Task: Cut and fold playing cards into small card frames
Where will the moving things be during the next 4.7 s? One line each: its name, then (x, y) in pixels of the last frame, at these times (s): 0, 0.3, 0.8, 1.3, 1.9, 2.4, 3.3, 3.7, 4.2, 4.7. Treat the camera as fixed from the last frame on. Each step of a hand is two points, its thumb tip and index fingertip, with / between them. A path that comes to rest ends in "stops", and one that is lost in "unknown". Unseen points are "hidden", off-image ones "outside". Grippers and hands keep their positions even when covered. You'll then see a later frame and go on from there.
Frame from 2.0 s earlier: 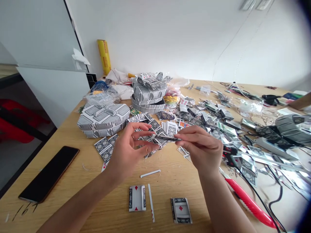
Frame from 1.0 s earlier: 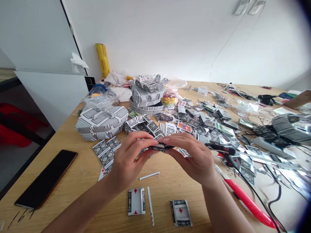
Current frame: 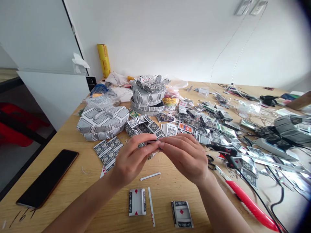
folded black-and-white patterned card piece: (159, 146) (158, 148) (156, 149) (153, 149) stops
left hand: (153, 151)/(161, 143) (163, 160)/(163, 131) (156, 153)/(168, 136) (156, 150)/(168, 137) (156, 151)/(168, 137) (159, 153)/(169, 139) (147, 148)/(164, 143) (149, 146)/(164, 139) (145, 147)/(163, 137) (149, 147)/(161, 139)
right hand: (165, 149)/(159, 146) (163, 152)/(167, 145) (163, 155)/(158, 150) (161, 153)/(155, 151) (164, 155)/(158, 154) (165, 156)/(157, 154) (158, 153)/(151, 151) (164, 149)/(158, 146) (164, 149)/(155, 146) (165, 158)/(155, 154)

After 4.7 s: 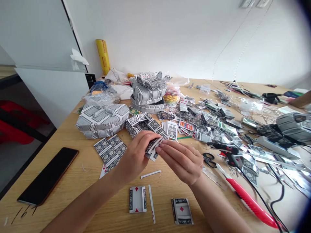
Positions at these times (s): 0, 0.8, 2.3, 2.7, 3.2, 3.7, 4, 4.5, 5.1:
folded black-and-white patterned card piece: (154, 148) (152, 147) (149, 147) (147, 147) (147, 149) (148, 149) (149, 148) (150, 149) (151, 152)
left hand: (150, 145)/(162, 137) (152, 145)/(164, 137) (150, 142)/(159, 136) (151, 143)/(158, 139) (154, 146)/(161, 141) (154, 145)/(161, 140) (154, 145)/(161, 139) (149, 146)/(160, 137) (157, 153)/(164, 144)
right hand: (166, 156)/(156, 152) (162, 144)/(160, 141) (163, 150)/(153, 145) (155, 150)/(149, 144) (156, 150)/(149, 147) (155, 149)/(148, 148) (155, 152)/(148, 151) (154, 159)/(145, 157) (161, 154)/(156, 151)

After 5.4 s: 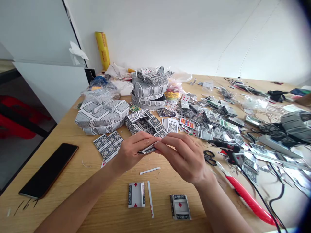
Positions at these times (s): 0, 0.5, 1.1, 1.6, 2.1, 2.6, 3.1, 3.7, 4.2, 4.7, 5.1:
folded black-and-white patterned card piece: (149, 148) (150, 150) (151, 141) (158, 142) (154, 150) (156, 146) (152, 150) (155, 150) (176, 164) stops
folded card frame with red diamond: (180, 206) (180, 206) (180, 206) (180, 206) (180, 206) (180, 206) (180, 206) (180, 206) (180, 206) (183, 185) (175, 150)
left hand: (156, 150)/(163, 141) (160, 153)/(164, 146) (161, 145)/(157, 143) (156, 137)/(155, 146) (152, 133)/(144, 155) (154, 132)/(150, 154) (153, 133)/(144, 152) (152, 134)/(147, 157) (145, 131)/(157, 139) (177, 173)/(172, 158) (163, 146)/(163, 150)
right hand: (160, 149)/(155, 145) (159, 149)/(160, 147) (163, 140)/(165, 143) (166, 135)/(170, 148) (161, 136)/(164, 151) (164, 133)/(163, 148) (152, 145)/(160, 159) (162, 137)/(165, 153) (184, 177)/(189, 176) (179, 183)/(183, 181) (173, 147)/(164, 134)

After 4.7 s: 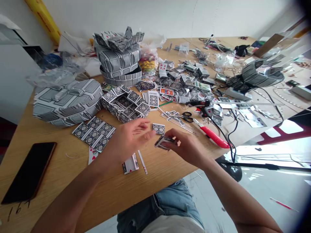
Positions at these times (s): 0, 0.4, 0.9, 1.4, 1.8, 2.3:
folded card frame with red diamond: (165, 142) (141, 105) (132, 106) (130, 107) (138, 118) (112, 103)
folded red diamond playing card: hidden hidden hidden (132, 98) (144, 88) (134, 99)
left hand: (155, 132)/(151, 123) (132, 110)/(136, 116) (131, 108)/(136, 106) (135, 106)/(130, 100) (145, 118)/(142, 113) (121, 102)/(118, 94)
right hand: (162, 142)/(165, 140) (144, 108)/(135, 99) (137, 97)/(140, 112) (138, 99)/(134, 104) (145, 91)/(148, 88) (141, 105)/(129, 88)

